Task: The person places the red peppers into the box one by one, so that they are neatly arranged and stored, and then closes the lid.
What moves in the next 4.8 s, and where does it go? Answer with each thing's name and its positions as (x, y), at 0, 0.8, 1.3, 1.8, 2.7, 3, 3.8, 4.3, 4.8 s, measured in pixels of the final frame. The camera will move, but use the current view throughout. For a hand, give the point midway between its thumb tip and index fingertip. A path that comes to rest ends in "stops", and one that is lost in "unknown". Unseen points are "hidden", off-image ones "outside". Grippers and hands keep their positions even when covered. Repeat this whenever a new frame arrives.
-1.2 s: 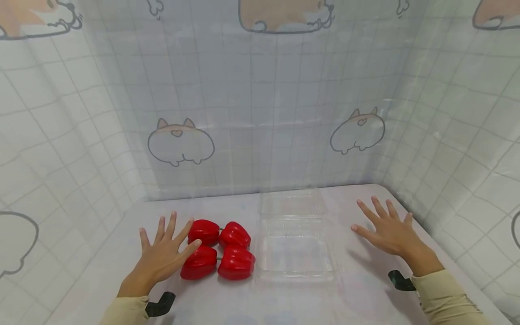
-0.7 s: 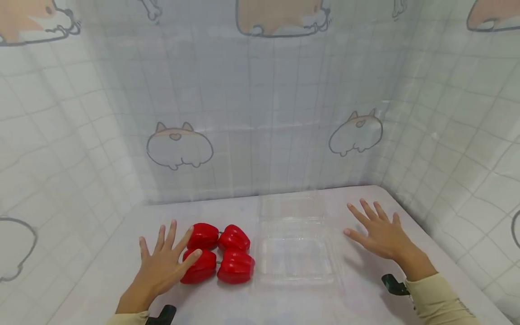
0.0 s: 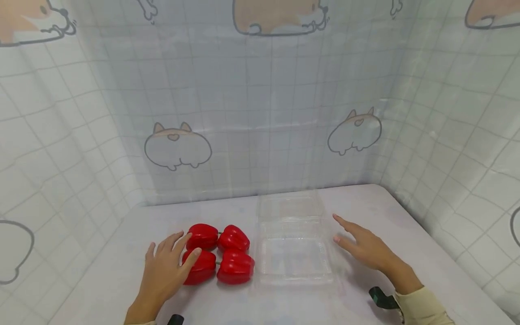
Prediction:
red bell pepper: (198, 267) (198, 267) (198, 267) (198, 267) (195, 265) (195, 264) (187, 254) (191, 249) (201, 234)
left hand: (187, 245) (180, 250) (179, 248) (182, 252) (183, 259) (181, 258) (170, 247) (174, 245) (185, 232)
right hand: (330, 228) (325, 239) (321, 244) (321, 244) (322, 244) (322, 246) (321, 246) stops

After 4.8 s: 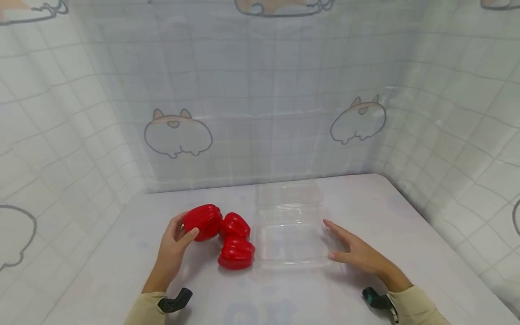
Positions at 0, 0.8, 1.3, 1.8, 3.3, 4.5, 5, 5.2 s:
red bell pepper: (202, 222) (220, 211) (236, 210) (243, 208) (269, 209) (277, 216) (278, 218) (276, 221)
left hand: (186, 221) (206, 208) (223, 208) (233, 205) (262, 206) (270, 214) (270, 217) (270, 219)

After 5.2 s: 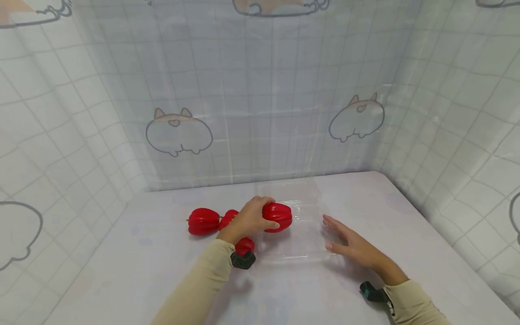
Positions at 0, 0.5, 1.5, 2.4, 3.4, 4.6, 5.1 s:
left hand: (269, 215) (270, 218) (271, 220) (272, 221) (270, 221) (261, 218) (235, 219)

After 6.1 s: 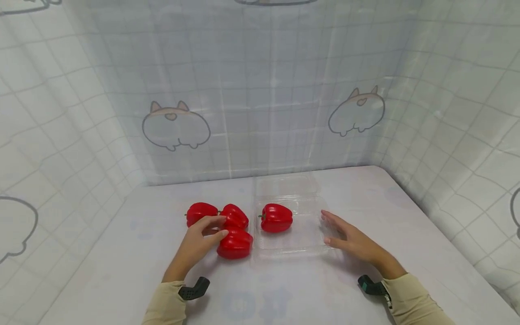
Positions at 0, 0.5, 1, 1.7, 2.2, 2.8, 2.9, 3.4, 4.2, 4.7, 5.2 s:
red bell pepper: (235, 244) (235, 244) (235, 244) (233, 245) (222, 236) (225, 228) (229, 228) (243, 219) (271, 210) (276, 208) (292, 207)
left hand: (219, 228) (220, 232) (219, 237) (218, 239) (209, 227) (212, 221) (214, 224) (230, 212) (258, 206) (265, 204) (282, 204)

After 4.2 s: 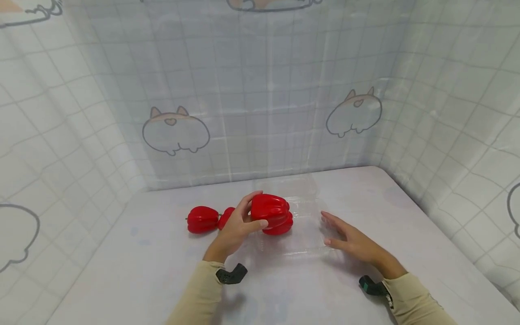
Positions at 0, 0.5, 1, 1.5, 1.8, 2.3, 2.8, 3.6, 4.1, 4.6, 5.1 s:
red bell pepper: (270, 209) (276, 207) (292, 207) (300, 208) (301, 208) (303, 203) (308, 204) (309, 210) (310, 212) (308, 214) (307, 216)
left hand: (258, 208) (265, 206) (282, 205) (290, 205) (291, 206) (293, 201) (300, 200) (302, 207) (302, 209) stops

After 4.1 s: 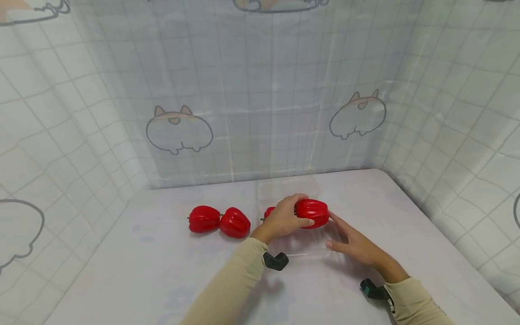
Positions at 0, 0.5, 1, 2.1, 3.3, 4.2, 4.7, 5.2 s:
red bell pepper: (312, 213) (310, 215) (309, 217) (309, 223) (308, 219) stops
left hand: (304, 210) (303, 213) (302, 214) (302, 219) (300, 218) (264, 214) (227, 208) (197, 204)

